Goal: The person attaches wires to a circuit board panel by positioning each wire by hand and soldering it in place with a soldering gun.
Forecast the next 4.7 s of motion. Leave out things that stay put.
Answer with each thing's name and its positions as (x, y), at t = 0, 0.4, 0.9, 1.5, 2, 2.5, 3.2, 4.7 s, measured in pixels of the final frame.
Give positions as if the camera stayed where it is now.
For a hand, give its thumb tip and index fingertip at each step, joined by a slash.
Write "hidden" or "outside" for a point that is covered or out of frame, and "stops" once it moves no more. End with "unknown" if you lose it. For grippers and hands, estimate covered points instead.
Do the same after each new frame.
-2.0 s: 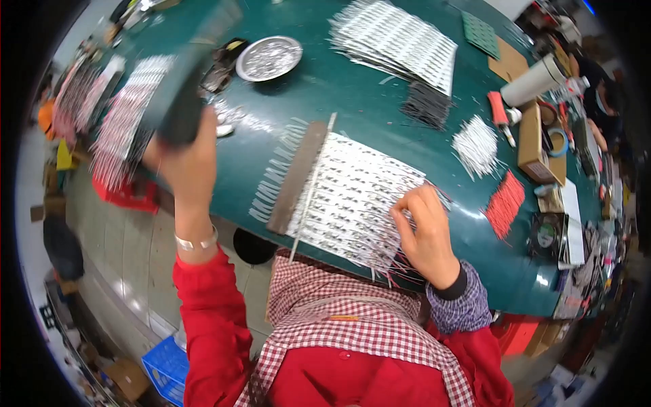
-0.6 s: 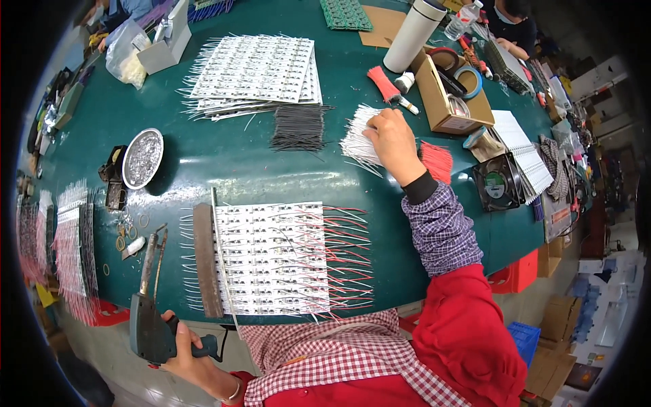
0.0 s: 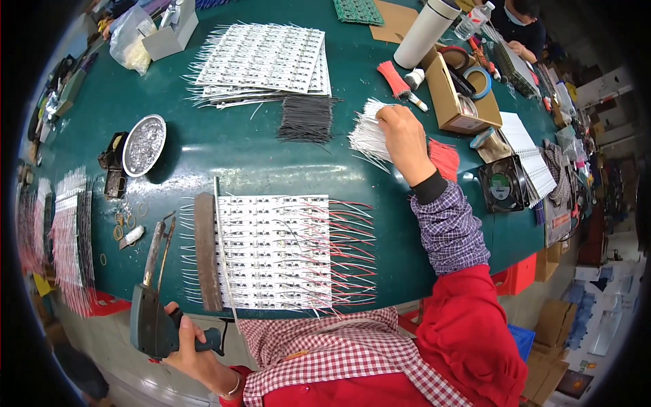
green soldering gun: (150, 313) (159, 306) (176, 303) (231, 277) (241, 272) (233, 281) (237, 286) (240, 297)
small bunch of white wires: (377, 120) (327, 144) (285, 175) (282, 202) (280, 203) (280, 203) (280, 213) (280, 224)
left hand: (182, 317)/(160, 304) (192, 317)/(167, 299) (204, 316)/(180, 292) (254, 294)/(240, 284) (260, 292)/(249, 284) (255, 295)/(243, 285) (254, 300)/(244, 289) (255, 312)/(246, 300)
right hand: (382, 122)/(381, 118) (347, 143)/(339, 140) (310, 180)/(296, 176) (305, 210)/(287, 201) (303, 213)/(287, 200) (302, 214)/(287, 200) (304, 225)/(287, 209) (305, 235)/(287, 221)

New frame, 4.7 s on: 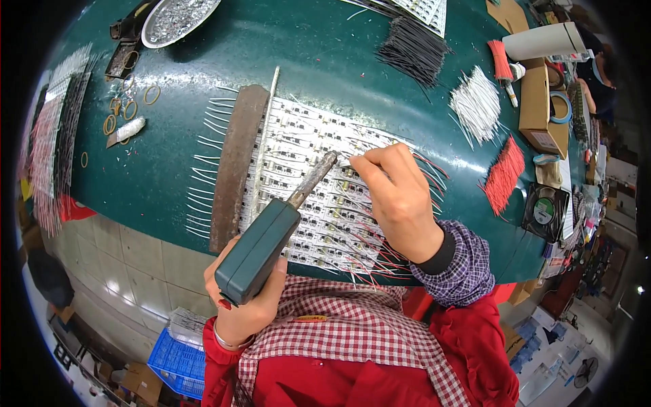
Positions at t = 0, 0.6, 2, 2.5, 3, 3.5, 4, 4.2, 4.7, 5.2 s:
green soldering gun: (263, 240) (249, 248) (247, 262) (254, 267) (260, 265) (247, 276) (262, 277) (262, 278) (249, 288) (259, 290)
small bunch of white wires: (347, 160) (348, 159) (341, 171) (338, 184) (338, 184) (336, 194) (333, 196) (333, 197) (333, 202) (331, 209)
left hand: (279, 264)/(271, 246) (276, 272)/(256, 255) (271, 279)/(258, 264) (272, 284)/(263, 268) (274, 286)/(269, 272) (271, 292)/(257, 278) (274, 296)/(268, 282) (275, 298)/(267, 284) (269, 303)/(258, 287) (273, 306)/(265, 294)
right hand: (371, 183)/(360, 160) (372, 182)/(360, 159) (363, 194)/(354, 171) (361, 207)/(349, 185) (359, 206)/(349, 185) (357, 215)/(348, 194) (355, 218)/(345, 198) (356, 217)/(345, 198) (354, 224)/(345, 205) (360, 227)/(341, 210)

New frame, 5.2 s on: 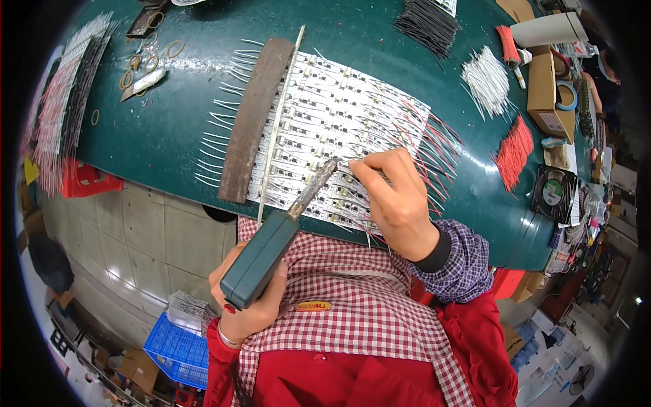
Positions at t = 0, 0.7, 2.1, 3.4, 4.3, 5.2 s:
green soldering gun: (265, 250) (268, 247) (257, 263) (264, 266) (251, 274) (253, 280)
small bunch of white wires: (347, 164) (346, 163) (343, 174) (339, 188) (337, 202) (333, 200)
left hand: (279, 269)/(272, 254) (279, 269)/(273, 254) (276, 282)/(267, 265) (277, 285)/(270, 274) (271, 289)/(259, 277) (271, 294)/(262, 281)
right hand: (376, 187)/(358, 163) (373, 185)/(358, 163) (369, 195)/(354, 175) (361, 201)/(351, 190) (354, 210)/(348, 206) (354, 210)/(346, 204)

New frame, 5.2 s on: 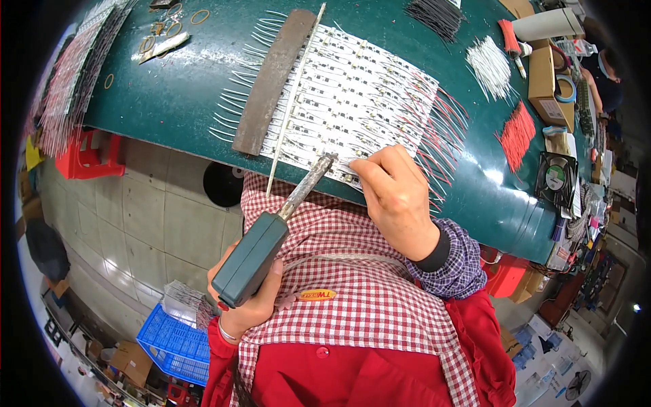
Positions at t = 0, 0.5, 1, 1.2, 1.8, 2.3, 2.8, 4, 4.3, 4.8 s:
green soldering gun: (256, 249) (258, 254) (265, 255) (260, 255) (226, 242) (233, 195) (235, 191) (250, 105) (286, 114) (300, 118)
small bunch of white wires: (346, 164) (345, 176) (342, 177) (342, 176) hidden hidden hidden hidden hidden hidden
small bunch of red wires: hidden hidden hidden hidden hidden hidden (512, 127) (396, 60) (382, 71) (382, 73)
left hand: (275, 266)/(266, 251) (273, 271)/(266, 256) (276, 273)/(271, 260) (276, 273)/(269, 260) (254, 259)/(235, 233) (267, 218)/(250, 191) (269, 208)/(254, 181) (283, 138)/(259, 100) (311, 149)/(301, 129) (314, 148)/(300, 130)
right hand: (365, 176)/(359, 167) (363, 188)/(357, 179) (362, 185)/(353, 178) (362, 188)/(355, 179) (431, 140)/(432, 134) (516, 126)/(518, 122) (512, 129)/(513, 129) (418, 78)/(407, 60) (401, 89)/(392, 69) (402, 92)/(394, 71)

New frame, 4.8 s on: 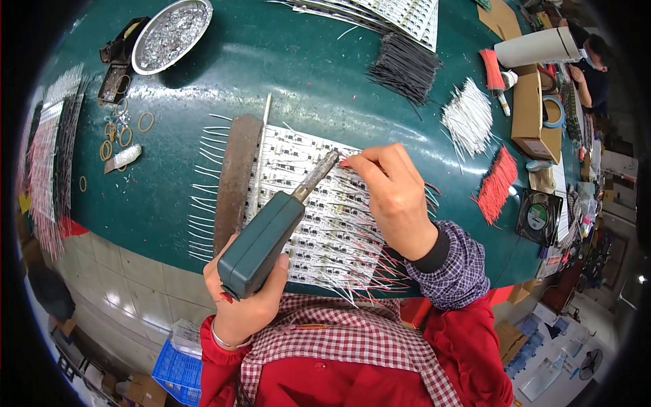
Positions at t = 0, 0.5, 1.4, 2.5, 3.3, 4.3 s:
green soldering gun: (267, 234) (251, 246) (268, 251) (267, 264) (255, 278) (248, 286)
small bunch of red wires: (345, 163) (345, 163) (341, 176) (338, 188) (335, 199) (336, 206)
left hand: (285, 262)/(269, 248) (273, 272)/(265, 262) (280, 274)/(273, 262) (277, 283)/(271, 272) (272, 296)/(260, 279) (269, 302)/(258, 287)
right hand: (368, 179)/(357, 161) (365, 179)/(356, 160) (360, 193)/(352, 173) (359, 204)/(348, 184) (356, 217)/(347, 198) (354, 223)/(345, 205)

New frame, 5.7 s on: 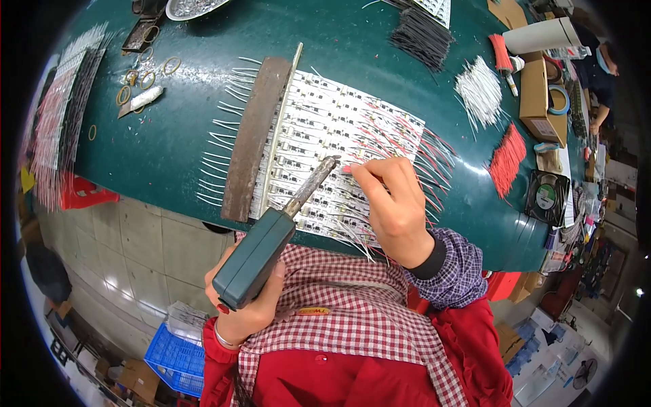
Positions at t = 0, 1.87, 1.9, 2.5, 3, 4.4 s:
green soldering gun: (260, 249) (269, 261) (269, 261) (258, 271) (267, 271) (265, 281)
small bunch of red wires: (347, 169) (342, 183) (343, 183) (340, 194) (337, 196) (335, 207)
left hand: (277, 268)/(270, 250) (280, 282)/(274, 269) (281, 282)/(274, 269) (276, 289)/(267, 272) (278, 291)/(272, 276) (276, 300)/(270, 286)
right hand: (367, 189)/(360, 167) (362, 200)/(353, 182) (362, 200)/(353, 182) (359, 209)/(352, 192) (357, 209)/(349, 195) (355, 223)/(346, 207)

